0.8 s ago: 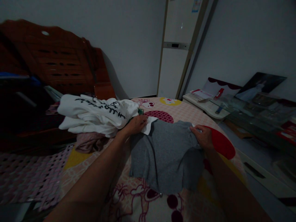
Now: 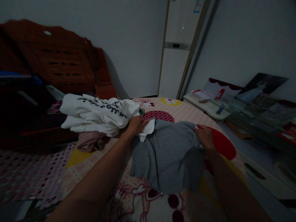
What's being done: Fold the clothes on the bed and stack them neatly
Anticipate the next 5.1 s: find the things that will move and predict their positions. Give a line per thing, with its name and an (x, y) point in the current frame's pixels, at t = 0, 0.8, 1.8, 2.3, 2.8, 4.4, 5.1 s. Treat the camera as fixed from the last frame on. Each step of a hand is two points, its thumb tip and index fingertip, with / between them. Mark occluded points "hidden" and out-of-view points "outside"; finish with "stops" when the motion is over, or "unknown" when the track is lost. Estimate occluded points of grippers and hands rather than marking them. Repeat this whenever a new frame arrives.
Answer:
gray knit top with white sleeves: (169, 153) (169, 152) (168, 138) (169, 134) (169, 133) (172, 135) (173, 134)
left hand: (148, 120)/(144, 126) (147, 121)/(146, 124) (142, 98)/(145, 100) (150, 127)/(153, 121) (150, 132)/(152, 126) (152, 133)/(154, 127) (150, 132)/(152, 125)
right hand: (195, 128)/(194, 126) (201, 126)/(201, 125) (195, 104)/(195, 100) (183, 119)/(181, 112) (196, 132)/(203, 136) (211, 138)/(207, 135) (154, 166)/(151, 166)

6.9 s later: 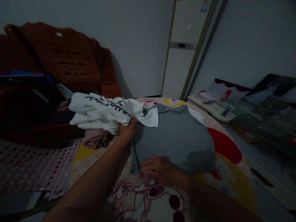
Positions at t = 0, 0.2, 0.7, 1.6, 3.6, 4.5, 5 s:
left hand: (133, 125)/(136, 121) (138, 123)/(140, 123) (146, 128)/(152, 123) (155, 117)/(158, 112) (154, 127)/(154, 121) stops
right hand: (143, 172)/(138, 176) (141, 177)/(136, 177) (142, 175)/(137, 176) (141, 174)/(137, 176) (208, 130)/(209, 137) unknown

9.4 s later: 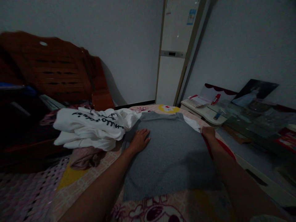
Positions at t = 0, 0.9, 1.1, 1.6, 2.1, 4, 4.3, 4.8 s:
left hand: (149, 138)/(149, 131) (149, 138)/(150, 131) (149, 138)/(150, 131) (149, 138)/(150, 131) (149, 138)/(150, 131) (150, 117)/(149, 114) (147, 112)/(146, 111) (160, 116)/(162, 114)
right hand: (200, 128)/(201, 131) (195, 122)/(195, 123) (206, 122)/(204, 121) (186, 132)/(184, 127) (170, 132)/(169, 127) (166, 133)/(167, 128) stops

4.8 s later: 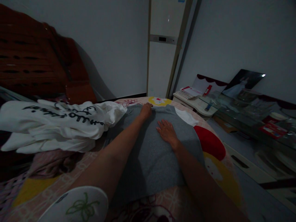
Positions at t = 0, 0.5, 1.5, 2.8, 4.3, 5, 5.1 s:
left hand: (150, 109)/(152, 107) (150, 110)/(151, 105) (152, 113)/(153, 110) (158, 115)/(157, 109) (123, 123)/(123, 119) (128, 120)/(129, 112) (135, 119)/(135, 109)
right hand: (157, 127)/(157, 122) (157, 128)/(158, 122) (157, 127)/(157, 122) (157, 128)/(157, 122) (157, 138)/(156, 131) stops

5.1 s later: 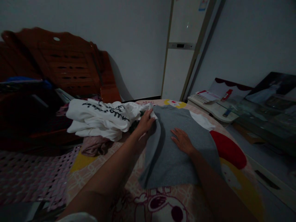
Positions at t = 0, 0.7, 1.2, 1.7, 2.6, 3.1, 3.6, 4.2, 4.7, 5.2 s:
left hand: (153, 118)/(154, 109) (160, 126)/(162, 116) (161, 125)/(160, 117) (164, 129)/(165, 121) (167, 126)/(166, 124) (162, 114)/(162, 113) unknown
right hand: (172, 137)/(171, 131) (166, 141)/(162, 138) (166, 139)/(163, 139) (166, 138)/(162, 138) (166, 138)/(162, 138) (166, 138)/(162, 138) (166, 138)/(162, 138) (165, 140)/(162, 138) (166, 140)/(163, 138) (164, 142)/(162, 139)

